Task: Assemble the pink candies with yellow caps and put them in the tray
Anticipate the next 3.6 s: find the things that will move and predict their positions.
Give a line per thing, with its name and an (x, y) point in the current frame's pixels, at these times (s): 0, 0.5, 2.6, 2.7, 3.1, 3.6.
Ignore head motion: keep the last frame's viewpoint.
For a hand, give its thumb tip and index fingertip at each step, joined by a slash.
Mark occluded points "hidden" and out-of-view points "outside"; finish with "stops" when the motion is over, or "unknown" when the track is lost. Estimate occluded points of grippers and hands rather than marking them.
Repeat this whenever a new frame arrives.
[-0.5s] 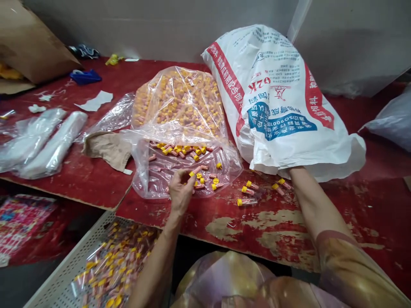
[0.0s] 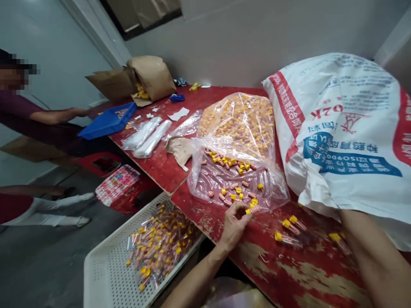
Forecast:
pink candy with yellow cap: (252, 210) (262, 216) (301, 257) stops
pink candy with yellow cap: hidden hidden (308, 284) (307, 276) (300, 259) (285, 236)
left hand: (252, 215)/(250, 211) (259, 219)/(257, 212) (304, 292)/(319, 294) (300, 280)/(318, 282) (303, 270)/(305, 259) (289, 240)/(282, 234)

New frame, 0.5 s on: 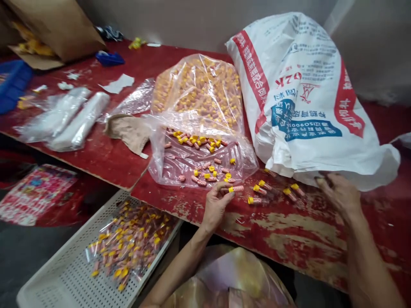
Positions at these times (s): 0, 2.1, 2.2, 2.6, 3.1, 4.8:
pink candy with yellow cap: (236, 189) (270, 214) (270, 214) (270, 214) (270, 214) hidden
pink candy with yellow cap: hidden (275, 231) (274, 225) (268, 214) (257, 200) (269, 210)
left hand: (234, 191)/(231, 186) (273, 238)/(283, 236) (269, 230)/(281, 227) (271, 221)/(271, 213) (260, 203)/(254, 199) (267, 211)/(273, 204)

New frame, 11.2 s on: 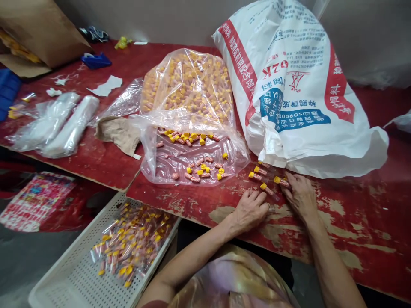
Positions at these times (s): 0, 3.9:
left hand: (264, 208)/(263, 207) (58, 273)/(69, 270)
right hand: (284, 185)/(285, 172) (98, 266)/(104, 253)

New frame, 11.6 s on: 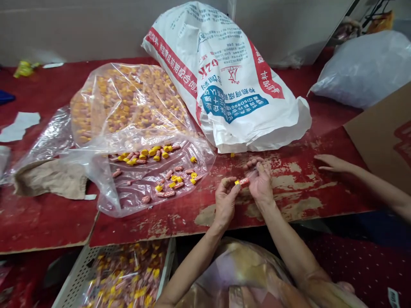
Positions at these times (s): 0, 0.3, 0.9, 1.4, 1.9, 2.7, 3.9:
pink candy with yellow cap: (233, 155) (233, 155) (233, 155) (233, 155) (243, 172) (231, 168) (231, 168)
pink candy with yellow cap: (241, 181) (234, 178) (231, 181) (225, 178) (224, 176) (222, 176) (230, 169)
clear plastic tube: (254, 173) (247, 175) (236, 183) (231, 182) (229, 182) (227, 181) (236, 175)
left hand: (241, 185)/(236, 180) (231, 181)/(229, 178) (229, 186)/(227, 178) (224, 174)/(220, 171) (220, 175)/(218, 172) (221, 171)/(218, 169) (230, 168)/(228, 165)
right hand: (258, 164)/(260, 161) (243, 175)/(247, 172) (236, 184)/(234, 185) (237, 159)/(235, 151) (241, 173)/(242, 173) (244, 163)/(244, 154) (236, 256)/(241, 244)

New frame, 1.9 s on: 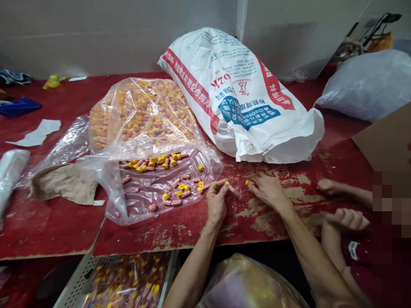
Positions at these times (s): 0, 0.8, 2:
pink candy with yellow cap: (250, 183) (238, 179) (238, 179)
pink candy with yellow cap: (231, 187) (229, 186) (237, 180)
clear plastic tube: (236, 192) (234, 191) (243, 185)
left hand: (227, 185)/(225, 182) (228, 182)/(224, 179) (237, 178)/(235, 175)
right hand: (247, 184)/(248, 184) (251, 174)/(251, 165) (244, 276)/(249, 261)

